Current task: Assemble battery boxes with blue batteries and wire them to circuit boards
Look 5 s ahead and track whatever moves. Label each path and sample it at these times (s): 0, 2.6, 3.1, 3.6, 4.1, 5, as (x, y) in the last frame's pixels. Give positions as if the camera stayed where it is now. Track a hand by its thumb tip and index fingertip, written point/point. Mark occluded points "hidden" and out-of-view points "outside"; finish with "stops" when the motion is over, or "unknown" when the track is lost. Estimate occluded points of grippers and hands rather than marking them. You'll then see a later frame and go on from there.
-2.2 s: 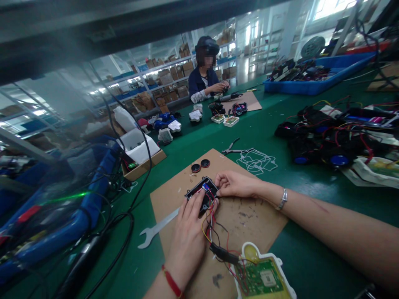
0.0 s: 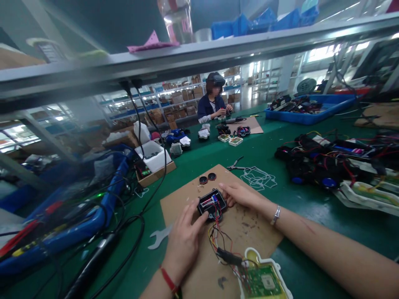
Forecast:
black battery box with blue battery and wires: (212, 204) (307, 172) stops
black battery box with blue battery and wires: hidden hidden (344, 156) (335, 156) (326, 166) hidden
right hand: (218, 181)/(225, 197) (329, 184)/(343, 195) (351, 162)/(354, 152) (343, 148)/(346, 158) (358, 112)/(346, 126) unknown

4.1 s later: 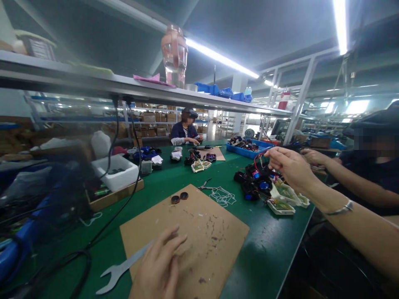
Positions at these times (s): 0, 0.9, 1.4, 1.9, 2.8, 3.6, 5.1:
black battery box with blue battery and wires: (261, 178) hidden hidden hidden (186, 227) (178, 231) (191, 226)
green circuit board in white frame: (284, 191) hidden hidden hidden (214, 234) (214, 247) (217, 251)

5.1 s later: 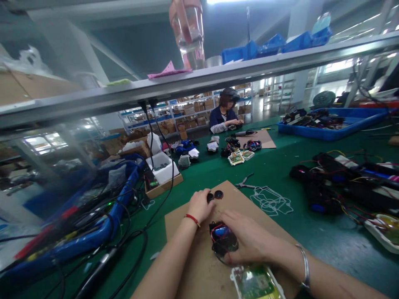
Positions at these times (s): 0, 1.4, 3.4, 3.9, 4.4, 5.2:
round black cap: (210, 198) (214, 233) hidden hidden hidden (209, 239)
left hand: (214, 198)/(212, 193) (202, 249)/(213, 234) unknown
right hand: (230, 261)/(221, 231) (227, 254)/(216, 223) unknown

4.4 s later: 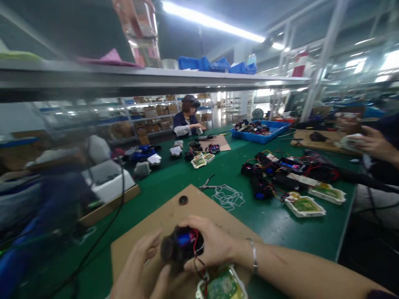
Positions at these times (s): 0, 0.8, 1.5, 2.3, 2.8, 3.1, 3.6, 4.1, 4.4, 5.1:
black battery box with blue battery and wires: (185, 244) (186, 249) (182, 257) (185, 242) (185, 245) (183, 249) (187, 244) (186, 253) (184, 257) (186, 264)
silver open-end wrench: outside outside outside outside outside outside (129, 290) outside outside outside
round black cap: hidden (165, 258) (160, 259) (167, 245) (167, 247) (164, 252) (168, 250) (167, 257) (164, 261) (167, 267)
right hand: (185, 278)/(177, 231) (190, 272)/(177, 234) (190, 273)/(174, 240) (189, 261)/(177, 230) (191, 259)/(175, 233) (192, 260)/(171, 239) (193, 258)/(176, 234) (196, 265)/(174, 241) (194, 265)/(171, 244) (197, 273)/(172, 252)

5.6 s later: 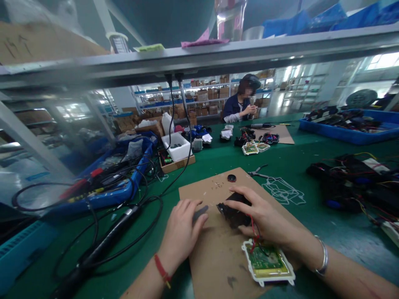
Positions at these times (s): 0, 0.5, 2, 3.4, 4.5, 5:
black battery box with blue battery and wires: (236, 211) (229, 206) (238, 212) (237, 217) stops
silver open-end wrench: (198, 214) (184, 225) stops
round black cap: (231, 178) (231, 178) (223, 205) (223, 213) (222, 206) (222, 208)
left hand: (205, 218)/(205, 207) (234, 224)/(224, 202) (226, 212)/(230, 199) (223, 217)/(229, 206) (220, 218)/(233, 208) (220, 217)/(225, 200)
right hand: (246, 223)/(226, 205) (253, 206)/(240, 179) (248, 219)/(232, 200) (244, 222)/(229, 205) stops

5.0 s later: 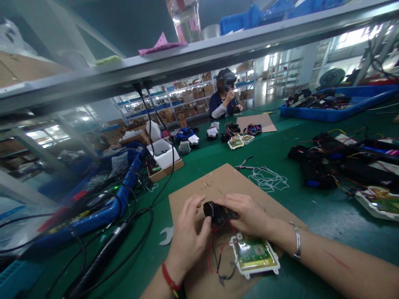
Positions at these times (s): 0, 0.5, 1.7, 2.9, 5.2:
silver open-end wrench: (168, 235) (168, 235) (168, 235) (176, 230) (202, 224)
left hand: (204, 219)/(208, 201) (206, 218)/(208, 206) (208, 216)/(206, 205) (178, 232)/(175, 232) (193, 238)/(194, 240)
right hand: (231, 217)/(214, 205) (230, 218)/(213, 205) (229, 219)/(213, 207) (230, 213)/(216, 204) (227, 222)/(214, 215)

